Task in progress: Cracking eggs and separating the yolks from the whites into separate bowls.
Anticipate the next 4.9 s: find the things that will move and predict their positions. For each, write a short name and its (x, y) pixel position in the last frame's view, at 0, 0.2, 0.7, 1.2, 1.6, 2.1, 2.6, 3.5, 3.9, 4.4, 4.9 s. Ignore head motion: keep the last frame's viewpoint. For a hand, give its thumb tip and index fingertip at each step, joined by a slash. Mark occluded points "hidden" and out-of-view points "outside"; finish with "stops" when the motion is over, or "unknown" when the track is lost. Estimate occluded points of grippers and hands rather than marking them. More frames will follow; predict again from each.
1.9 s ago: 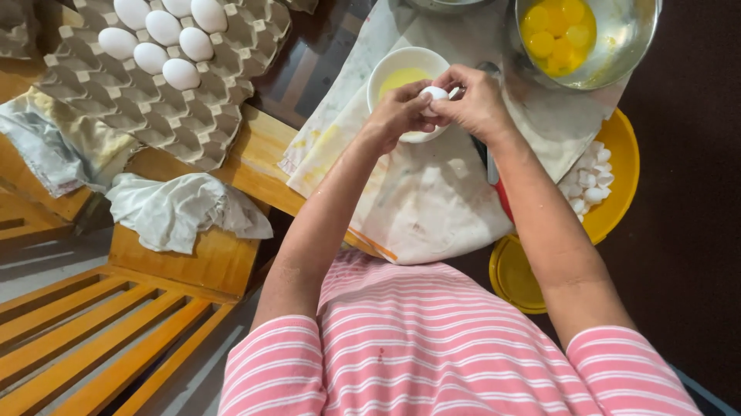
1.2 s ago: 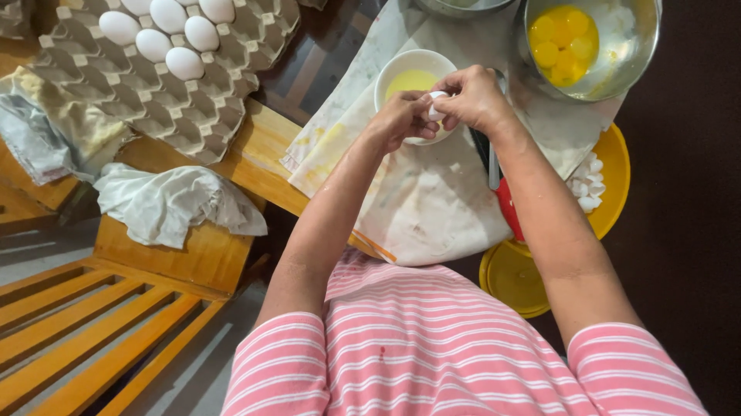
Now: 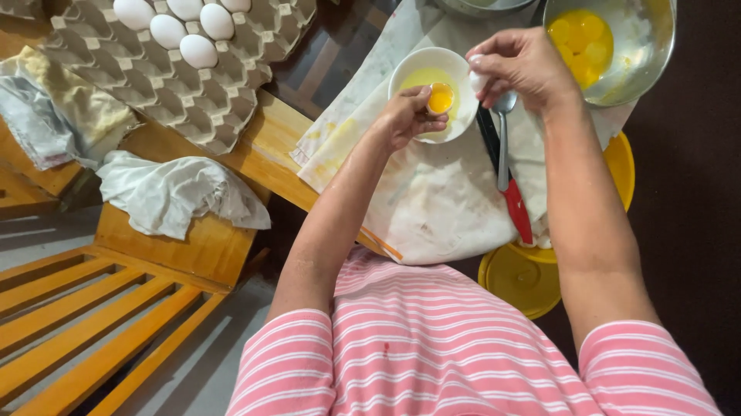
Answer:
white egg: (439, 99) (436, 97) (427, 84) (454, 57) (430, 83) (439, 50) hidden hidden hidden hidden hidden
egg yolk: (439, 98) (436, 96) (427, 84) (453, 60) (434, 91) (442, 90) (446, 92) (443, 93) (429, 91) (427, 89) (447, 92)
white eggshell half: (479, 76) (492, 46) (655, 118) hidden hidden hidden hidden hidden hidden hidden hidden
left hand: (428, 89)/(436, 95) (426, 87)/(431, 89) (420, 77)/(425, 80) (445, 43)/(454, 56) (441, 74)/(432, 69) (451, 55)/(442, 44) (413, 93)/(413, 64) (435, 54)/(443, 54) (430, 66)/(439, 70) (434, 67)/(444, 74) (455, 55)/(457, 58)
right hand: (468, 65)/(469, 62) (475, 60)/(483, 43) (665, 117)/(669, 108) (559, 95)/(551, 63) (434, 112)/(428, 77) (449, 107)/(434, 74) (452, 108)/(443, 76) (446, 110)/(436, 77) (459, 81)/(437, 71) (511, 55)/(481, 19) (454, 107)/(443, 76)

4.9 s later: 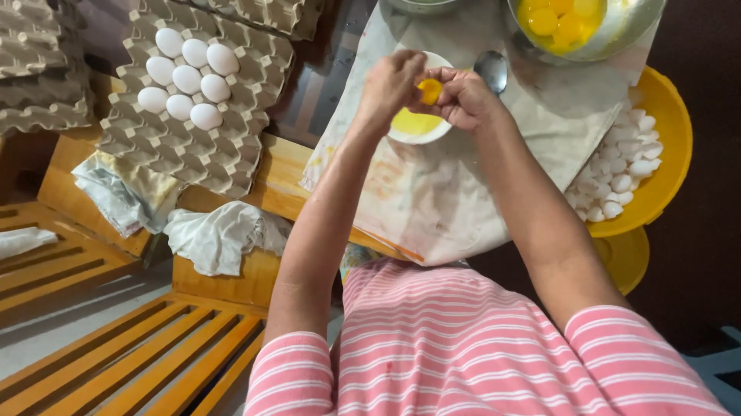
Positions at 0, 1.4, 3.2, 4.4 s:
white egg: hidden hidden outside (369, 74)
egg yolk: (430, 90) (430, 76) outside hidden
left hand: (419, 57)/(426, 58) (428, 48)/(439, 58) outside (362, 72)/(365, 70)
right hand: (439, 103)/(422, 76) (445, 96)/(419, 61) (574, 6)/outside (453, 85)/(453, 80)

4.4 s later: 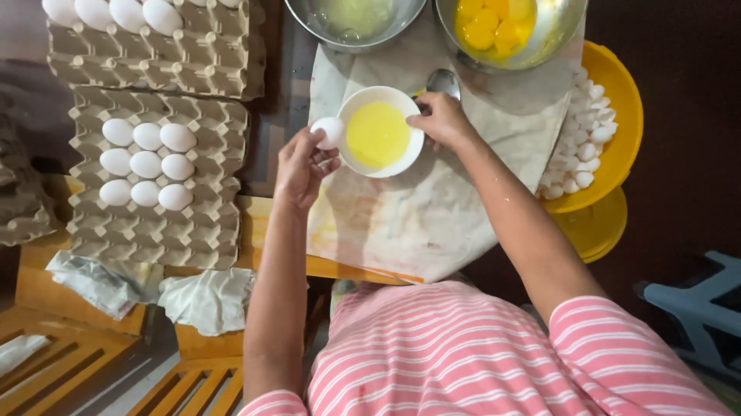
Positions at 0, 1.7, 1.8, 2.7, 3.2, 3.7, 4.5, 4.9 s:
white egg: (328, 132) (344, 134) (333, 121) (397, 127) (407, 121) (405, 126) (407, 144) (401, 142)
small white bowl: (379, 132) hidden hidden (395, 143) stops
metal spoon: (445, 87) (445, 87) (445, 87) (469, 115) (436, 193) (424, 218) (398, 251) (398, 251)
left hand: (321, 133)/(322, 127) (335, 133)/(340, 123) (325, 125)/(332, 113) (393, 126)/(394, 123) (396, 121)/(404, 122) (396, 123)/(407, 122) (409, 142)/(403, 131) (401, 138)/(397, 129)

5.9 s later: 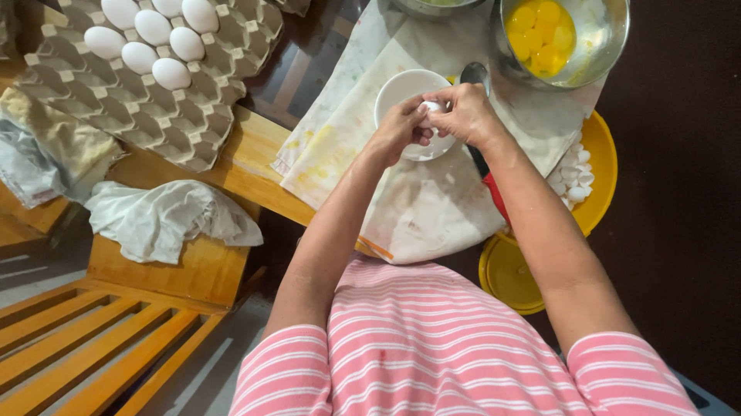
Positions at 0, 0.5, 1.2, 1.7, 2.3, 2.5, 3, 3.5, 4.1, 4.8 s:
white egg: (431, 111) (428, 113) (421, 107) (426, 96) (431, 94) (422, 84) (502, 96) (598, 112) hidden hidden
egg yolk: hidden (431, 112) (421, 107) (427, 96) (435, 107) (423, 112) (437, 113) (424, 116) (440, 108) (415, 113)
white eggshell half: hidden (444, 110) (463, 92) hidden hidden hidden hidden hidden hidden hidden
left hand: (427, 105)/(431, 98) (424, 103)/(428, 97) (415, 114)/(421, 94) (418, 88)/(432, 82) (432, 96)/(438, 86) (427, 90)/(424, 75) (396, 119)/(401, 92) (592, 124)/(597, 97) (418, 81)/(428, 85) (421, 97)/(429, 101)
right hand: (429, 119)/(422, 100) (442, 114)/(429, 95) (467, 91)/(466, 74) (603, 150)/(613, 126) (433, 120)/(423, 99) (434, 124)/(424, 97) (444, 124)/(432, 99) (423, 111)/(417, 105) (444, 121)/(430, 92) (463, 98)/(432, 77)

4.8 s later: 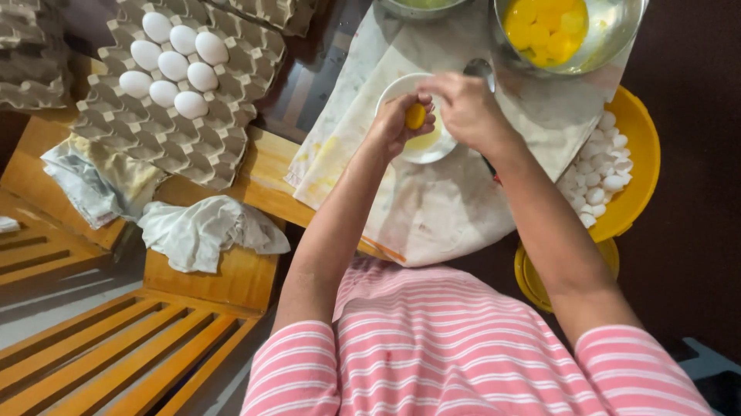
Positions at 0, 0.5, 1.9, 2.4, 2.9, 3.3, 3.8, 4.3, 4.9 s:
white egg: hidden hidden hidden hidden outside outside (319, 12) (425, 106) (426, 114)
metal spoon: (480, 74) (480, 74) (480, 74) (480, 74) (480, 74) (480, 74) (493, 105) (484, 104) (456, 135)
egg yolk: (415, 116) (428, 110) (447, 115) (448, 116) (457, 86) (543, 32) hidden hidden hidden
left hand: (419, 99)/(428, 102) (412, 81)/(421, 80) (399, 106)/(401, 106) (381, 76)/(383, 70) outside outside (309, 1)/(313, 4) (417, 97)/(419, 101) (414, 104)/(425, 111)
right hand: (455, 96)/(421, 80) (437, 124)/(418, 98) (456, 129)/(434, 103) (455, 129)/(437, 103) (461, 98)/(449, 73) (561, 43)/(557, 15) (494, 115)/(494, 109) (490, 126)/(493, 117) (474, 152)/(471, 143)

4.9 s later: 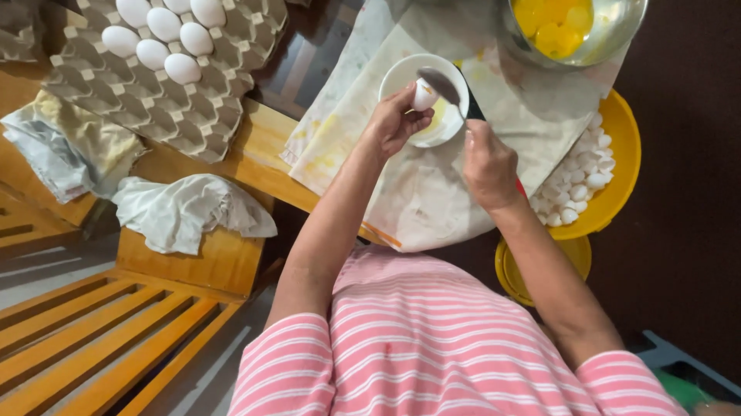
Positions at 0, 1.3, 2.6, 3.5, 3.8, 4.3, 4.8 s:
white egg: (425, 95) (429, 105) (417, 88) (421, 79) (415, 80) (422, 89) (412, 66)
metal spoon: (460, 112) (500, 86) stops
egg yolk: hidden hidden (420, 92) (424, 82) (418, 82) (428, 95) (434, 99)
left hand: (414, 84)/(424, 92) (422, 98)/(435, 91) (407, 81)/(415, 80) (411, 70)/(422, 76) (406, 71)/(418, 72) (420, 82)/(425, 78) (419, 71)/(413, 51)
right hand: (473, 133)/(470, 124) (431, 105)/(425, 89) (604, 78)/(605, 49) (445, 106)/(424, 62) (471, 91)/(446, 38) (434, 108)/(424, 84) (441, 116)/(425, 85)

